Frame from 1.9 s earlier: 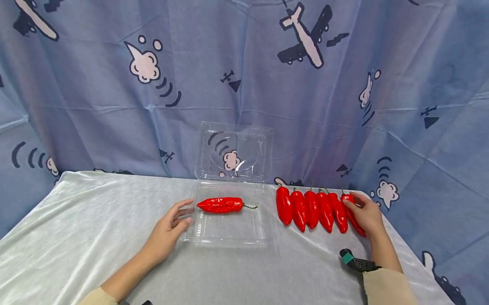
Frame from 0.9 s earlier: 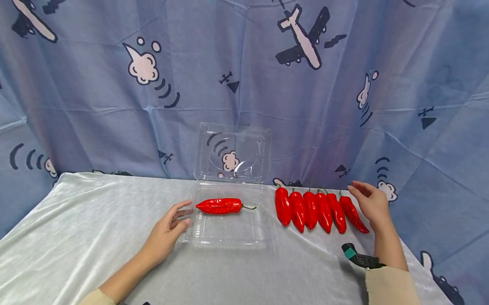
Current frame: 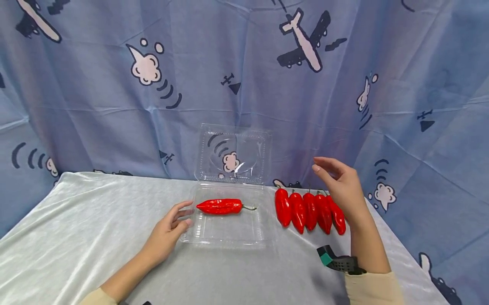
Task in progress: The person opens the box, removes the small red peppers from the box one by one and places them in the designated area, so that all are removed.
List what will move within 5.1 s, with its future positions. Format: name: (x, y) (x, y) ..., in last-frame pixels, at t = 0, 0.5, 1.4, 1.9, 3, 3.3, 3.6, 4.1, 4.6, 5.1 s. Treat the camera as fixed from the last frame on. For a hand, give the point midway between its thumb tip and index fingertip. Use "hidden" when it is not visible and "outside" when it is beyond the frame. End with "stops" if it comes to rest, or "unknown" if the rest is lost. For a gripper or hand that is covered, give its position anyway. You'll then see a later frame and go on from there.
small red pepper: (222, 206) (222, 206) (222, 206) (222, 206) (222, 207) (222, 207) (222, 207) (223, 203) (227, 199) (243, 190)
right hand: (322, 162) (287, 157) (255, 175) (246, 185) (240, 203) (241, 209) (241, 208) (242, 200) (246, 194) (259, 181)

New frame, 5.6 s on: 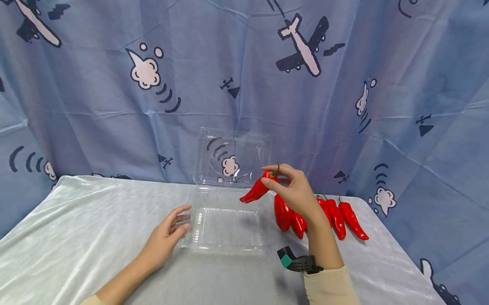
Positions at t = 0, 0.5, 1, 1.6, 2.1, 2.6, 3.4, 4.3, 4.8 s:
small red pepper: (258, 190) (283, 186) (309, 187) (366, 192) (380, 199) (378, 214) (371, 213) (371, 224) (371, 224)
right hand: (271, 175) (296, 169) (324, 170) (381, 180) (391, 187) (386, 200) (376, 194) (361, 202) (362, 204)

